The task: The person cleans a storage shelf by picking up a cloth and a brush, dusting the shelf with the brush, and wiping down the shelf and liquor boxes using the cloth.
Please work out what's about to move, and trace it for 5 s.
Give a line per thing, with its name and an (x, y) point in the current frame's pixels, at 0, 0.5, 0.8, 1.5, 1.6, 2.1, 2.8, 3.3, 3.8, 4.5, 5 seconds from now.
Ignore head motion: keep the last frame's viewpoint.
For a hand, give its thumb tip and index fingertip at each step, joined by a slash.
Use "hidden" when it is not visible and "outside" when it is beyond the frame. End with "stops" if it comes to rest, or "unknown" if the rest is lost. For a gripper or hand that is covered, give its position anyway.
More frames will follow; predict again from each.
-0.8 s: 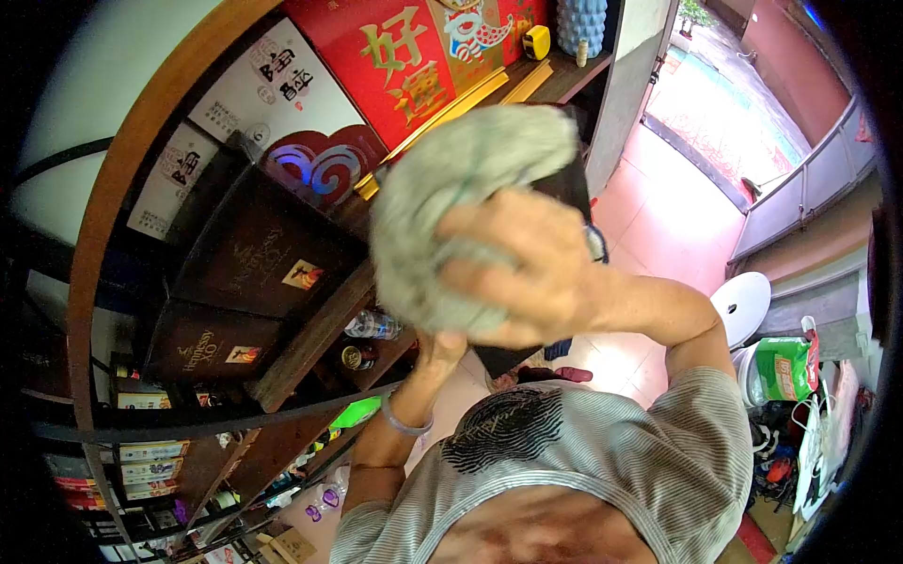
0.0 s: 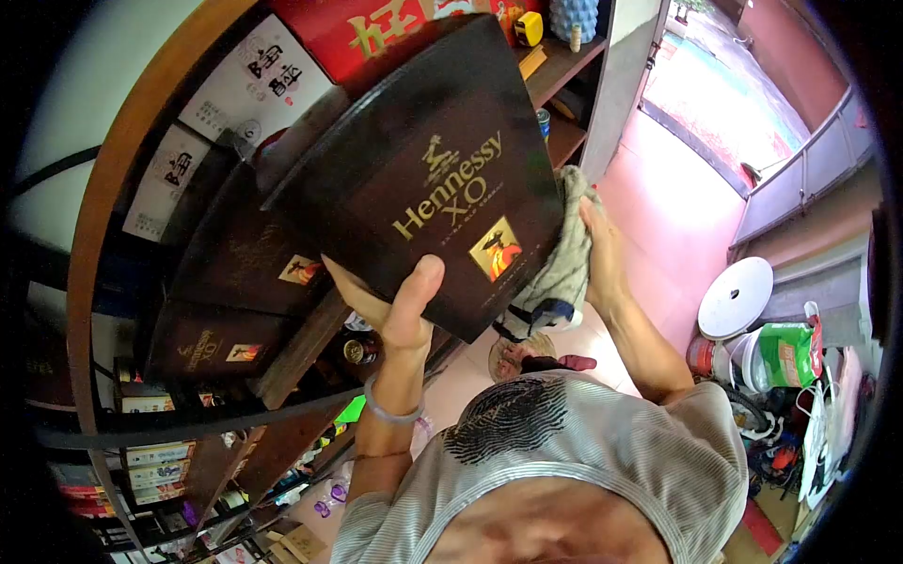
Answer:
grey-green cleaning cloth: (564, 254) (567, 296) (601, 293) (615, 267) (622, 257) (575, 213) (590, 214) (593, 247) (499, 292) (572, 307) (588, 185)
dark brown Hennessy XO box: (430, 183) (478, 180) (510, 189) (519, 293) (518, 291) (493, 279) (514, 294) (526, 324) (548, 343) (497, 304) (454, 292)
left hand: (417, 262)/(356, 206) (480, 248)/(407, 204) (377, 267)/(373, 208) (477, 303)/(448, 260) (474, 302)/(445, 260) (475, 298)/(424, 248) (502, 361)/(450, 259) (509, 394)/(512, 324) (540, 390)/(549, 323) (465, 385)/(415, 287) (439, 372)/(373, 243)
right hand: (582, 203)/(556, 198) (606, 234)/(545, 216) (621, 233)/(579, 223) (622, 225)/(596, 229) (628, 230)/(611, 229) (558, 250)/(576, 222) (600, 247)/(589, 209) (585, 239)/(577, 231) (457, 292)/(454, 285) (532, 244)/(516, 256) (568, 146)/(569, 142)

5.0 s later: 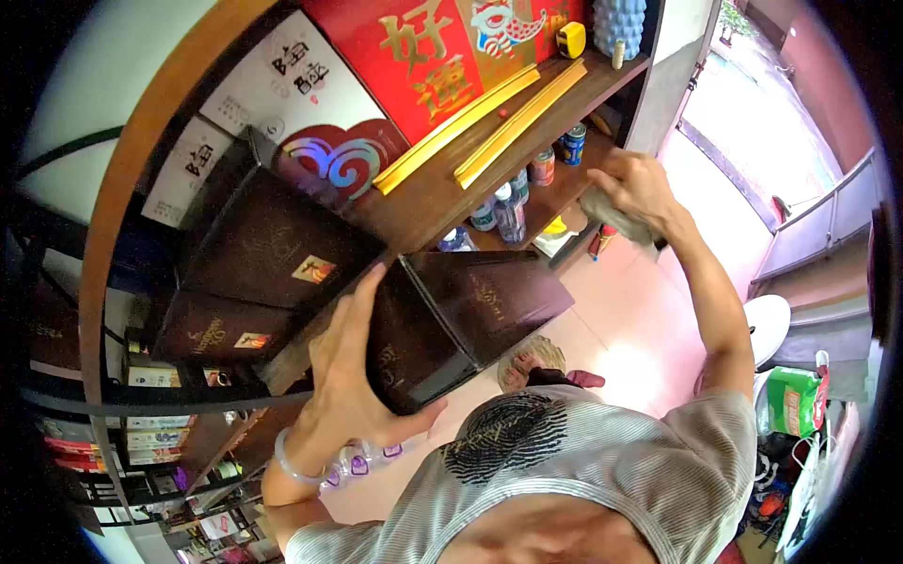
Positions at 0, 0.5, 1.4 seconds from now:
grey-green cleaning cloth: (615, 214) (587, 105) (591, 149)
dark brown Hennessy XO box: (459, 321) (454, 327) (453, 154)
left hand: (435, 395)/(382, 265) (428, 404)/(378, 269) (462, 135)/(437, 23)
right hand: (599, 171)/(601, 166) (548, 103)/(540, 92) (568, 113)/(573, 101)

